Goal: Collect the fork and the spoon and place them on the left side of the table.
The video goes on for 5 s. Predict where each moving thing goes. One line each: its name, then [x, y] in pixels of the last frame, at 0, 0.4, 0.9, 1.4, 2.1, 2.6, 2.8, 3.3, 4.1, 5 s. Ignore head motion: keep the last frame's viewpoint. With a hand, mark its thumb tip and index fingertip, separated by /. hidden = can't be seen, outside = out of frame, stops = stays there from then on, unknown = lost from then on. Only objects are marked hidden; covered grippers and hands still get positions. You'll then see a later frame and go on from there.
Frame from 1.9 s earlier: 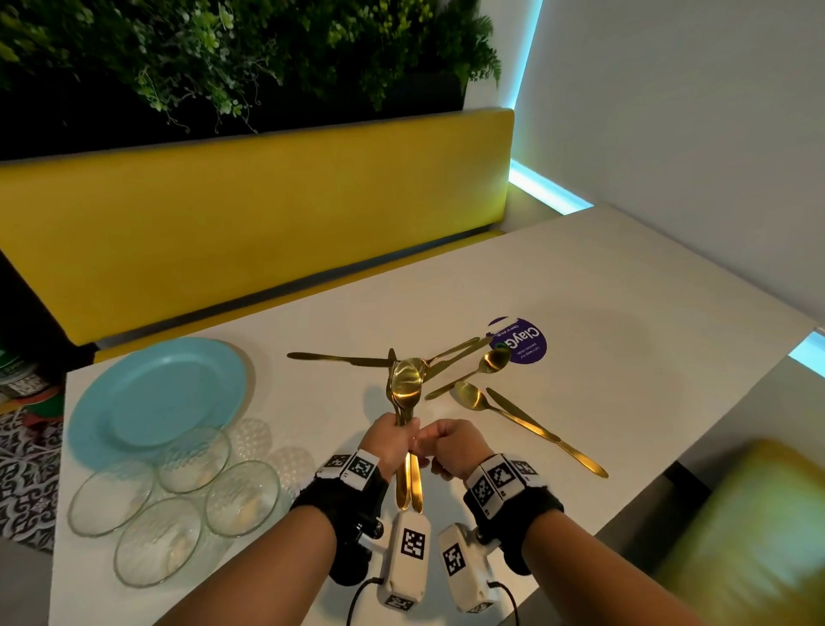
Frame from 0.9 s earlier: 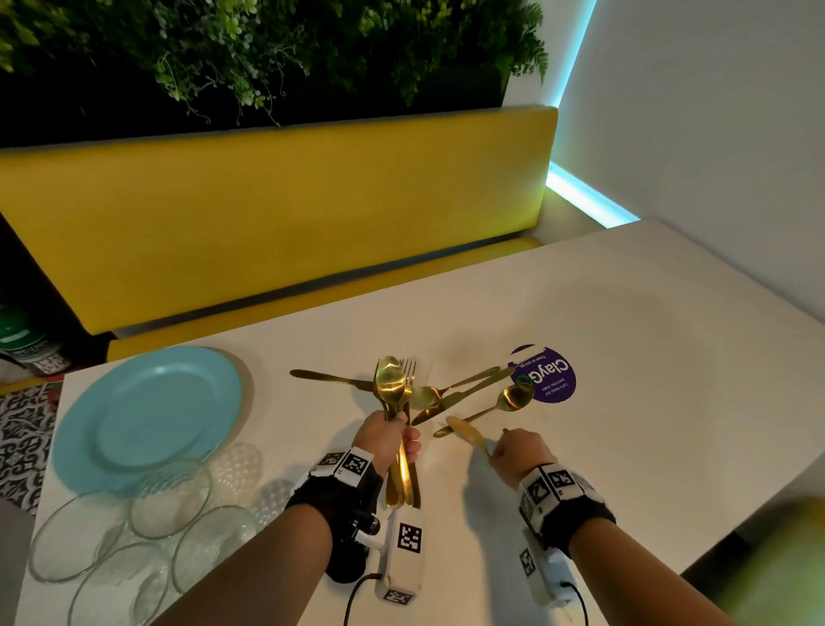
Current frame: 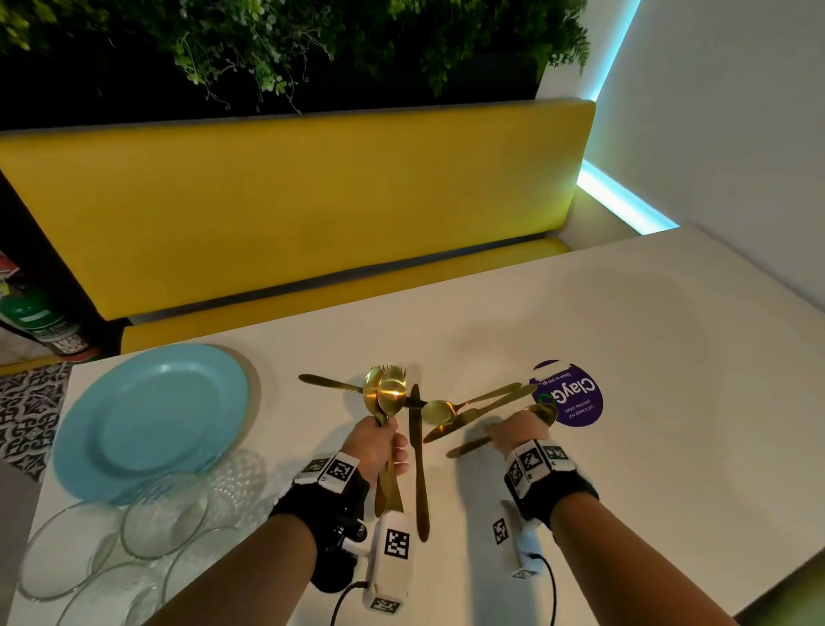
bunch of gold forks and spoons: [387, 428] [382, 426] [405, 420] [391, 416] [370, 410] [395, 435] [390, 492] [323, 616] outside outside
gold spoon: [496, 436] [500, 430] [431, 399] hidden hidden hidden hidden hidden hidden hidden
gold spoon: [468, 403] [468, 403] [468, 403] [468, 403] [462, 389] [426, 440] hidden hidden hidden hidden
left hand: [393, 421]/[402, 429] [389, 419]/[396, 425] [412, 430]/[425, 425] [394, 430]/[401, 419] [376, 405]/[385, 406] [404, 432]/[410, 438] [400, 490]/[407, 489] outside outside outside
right hand: [488, 423]/[491, 432] [503, 426]/[504, 431] [424, 399]/[432, 412] [438, 392]/[444, 400] [476, 381]/[470, 382] [419, 436]/[424, 437] [398, 509]/[407, 515] outside outside outside

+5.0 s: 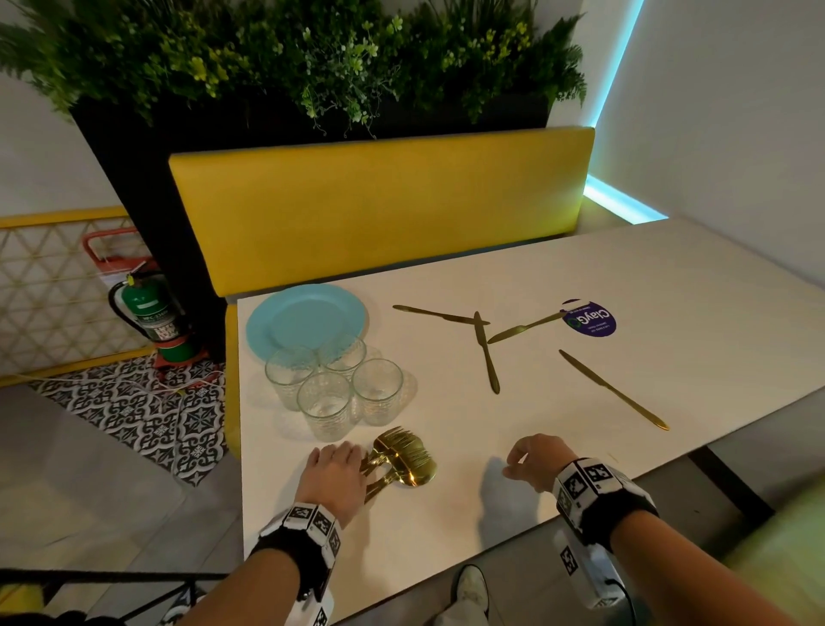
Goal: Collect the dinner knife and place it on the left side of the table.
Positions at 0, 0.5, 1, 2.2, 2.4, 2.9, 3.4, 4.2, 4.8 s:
gold dinner knife: [612, 390] [612, 390] [603, 388] [499, 313] [469, 307] [465, 309] [491, 304] [512, 307] [520, 322]
gold dinner knife: [526, 328] [526, 328] [526, 328] [526, 328] [525, 328] [539, 332] [506, 291] [515, 304] [520, 319]
left hand: [362, 470]/[361, 456] [471, 384]/[474, 375] [501, 357]/[476, 348] [504, 312]/[513, 321] [474, 310]/[484, 316] [473, 314]/[481, 310] [501, 311]/[507, 304] [448, 306]/[443, 298] [424, 309]/[424, 312]
right hand: [501, 466]/[510, 465] [544, 404]/[549, 402] [610, 371]/[619, 383] [517, 315]/[514, 317] [532, 319]/[515, 318] [548, 321]/[545, 324] [510, 287]/[510, 285] [508, 304]/[508, 312] [516, 316]/[517, 325]

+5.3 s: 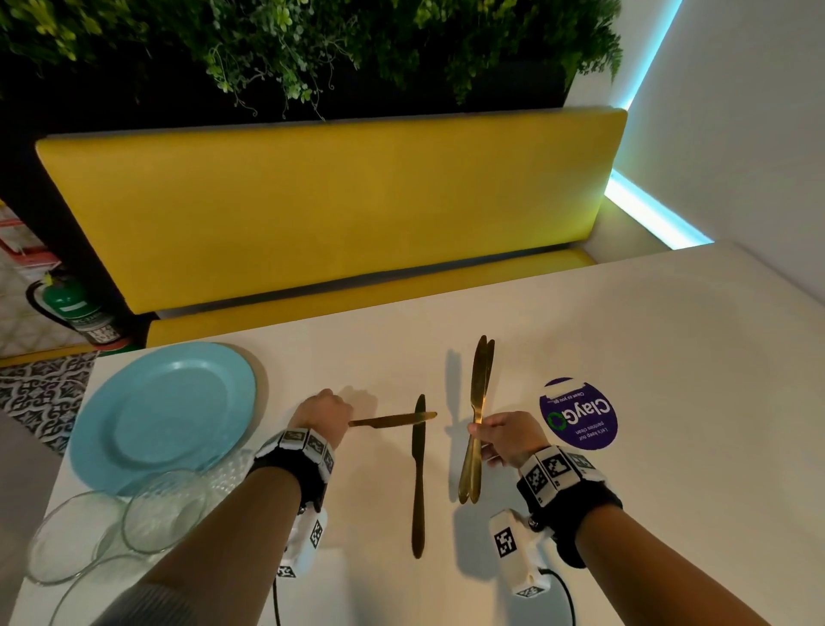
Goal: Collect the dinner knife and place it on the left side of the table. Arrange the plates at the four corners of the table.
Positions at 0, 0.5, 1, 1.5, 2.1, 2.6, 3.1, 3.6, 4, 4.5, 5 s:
gold dinner knife: [478, 418] [456, 405] hidden hidden hidden hidden hidden hidden hidden hidden hidden
gold dinner knife: [476, 418] [457, 406] hidden hidden hidden hidden hidden hidden hidden hidden hidden
gold dinner knife: [367, 422] [405, 397] hidden hidden hidden hidden hidden hidden hidden hidden hidden
gold dinner knife: [419, 475] [419, 475] [419, 475] [419, 475] [434, 459] [366, 523] hidden hidden hidden hidden hidden
bunch of gold dinner knives: hidden hidden [425, 422] [365, 424] [362, 441] [340, 534] outside outside outside outside outside
left hand: [345, 410]/[345, 407] [413, 415]/[417, 401] [432, 455]/[444, 427] [374, 437]/[379, 421] [363, 443]/[380, 444] [358, 525]/[374, 551] outside outside outside outside [93, 548]/[121, 512]
right hand: [467, 424]/[470, 432] [443, 415]/[449, 420] [414, 421]/[429, 439] [411, 461]/[442, 463] [432, 482]/[442, 478] [373, 530]/[362, 552] outside outside outside outside [274, 579]/[300, 557]

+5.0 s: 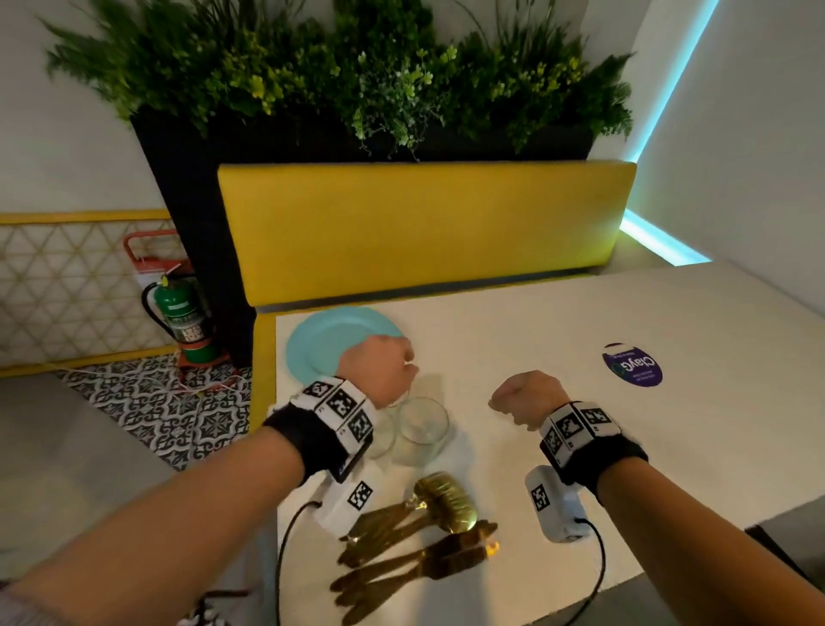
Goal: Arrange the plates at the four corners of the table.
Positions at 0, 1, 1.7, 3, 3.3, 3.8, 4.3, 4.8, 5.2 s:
turquoise plate: [340, 343] [346, 354] [399, 281] [746, 407] [756, 427] [746, 434] stops
turquoise plate: hidden hidden hidden [573, 380] [567, 372] [579, 383] [597, 401] [571, 432] [562, 436]
left hand: [415, 358]/[410, 353] [301, 363]/[289, 348] [354, 272]/[346, 274] [571, 324]/[553, 345] [573, 318]/[551, 340] [586, 329]/[569, 345] [595, 343]/[584, 360] [565, 372]/[547, 386] [545, 380]/[534, 389]
right hand: [493, 398]/[495, 398] [390, 350]/[394, 337] [445, 276]/[459, 271] [788, 433]/[786, 441] [796, 452]/[796, 466] [775, 467]/[780, 482] [717, 398]/[716, 416] [670, 454]/[668, 458] [657, 462]/[655, 465]

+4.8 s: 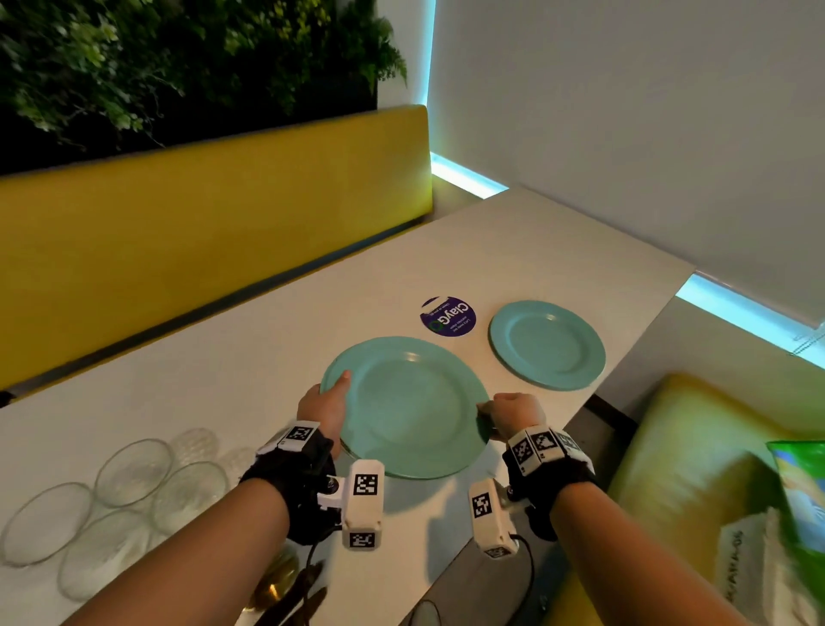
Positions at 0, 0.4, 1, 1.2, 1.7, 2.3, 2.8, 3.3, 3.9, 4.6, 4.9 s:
turquoise plate: [406, 407] [394, 419] [452, 399] [444, 432] [431, 451] [420, 437] stops
turquoise plate: hidden hidden [277, 371] [270, 375] [296, 391] [314, 387] [364, 350] [385, 296] [430, 278] [428, 260] [428, 261]
turquoise plate: hidden hidden hidden hidden hidden hidden hidden [364, 303] [328, 305] [335, 309] [333, 323]
left hand: [352, 368]/[347, 384] [324, 390]/[321, 401] [175, 361]/[176, 377] [166, 373]/[168, 388] [189, 381]/[199, 395] [207, 373]/[218, 386] [283, 336]/[300, 344] [315, 278]/[306, 296] [272, 286]/[280, 313] [277, 293]/[286, 318] [273, 309]/[285, 338]
right hand: [476, 406]/[475, 411] [459, 425]/[464, 425] [498, 439]/[505, 435] [490, 462]/[497, 462] [459, 473]/[479, 481] [467, 439]/[498, 431] [425, 326]/[428, 330] [436, 275]/[437, 271] [463, 277]/[464, 286] [448, 267]/[451, 275] [400, 300]/[398, 307]

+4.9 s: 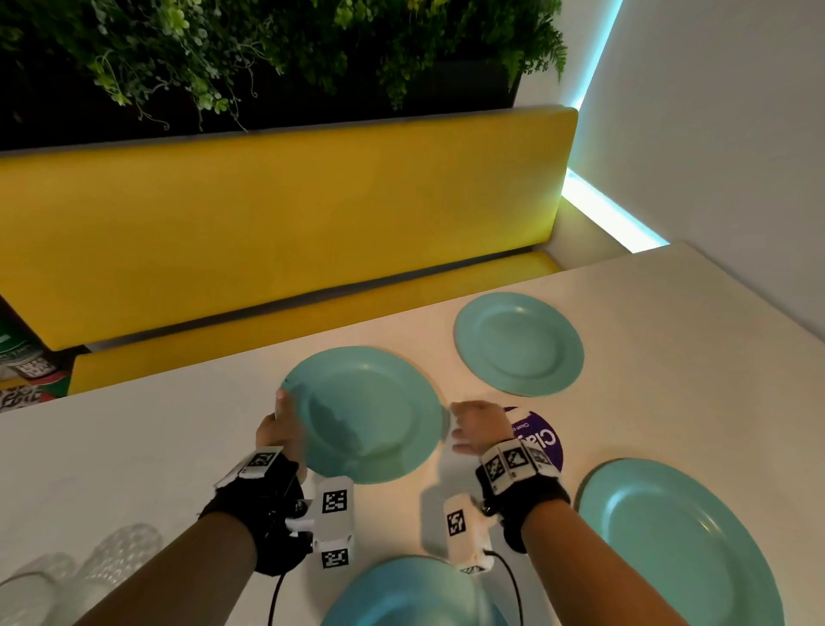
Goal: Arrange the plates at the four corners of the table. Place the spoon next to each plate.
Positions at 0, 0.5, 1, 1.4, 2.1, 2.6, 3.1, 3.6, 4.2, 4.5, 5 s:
turquoise plate: [361, 413] [347, 408] [343, 396] stops
left hand: [283, 387]/[297, 415] [284, 394]/[284, 430] [281, 390]/[273, 420] [281, 430]/[260, 436] outside outside outside outside outside outside outside
right hand: [457, 409]/[454, 411] [396, 402]/[409, 404] [389, 399]/[408, 388] [411, 429]/[416, 420] outside outside outside outside outside outside outside

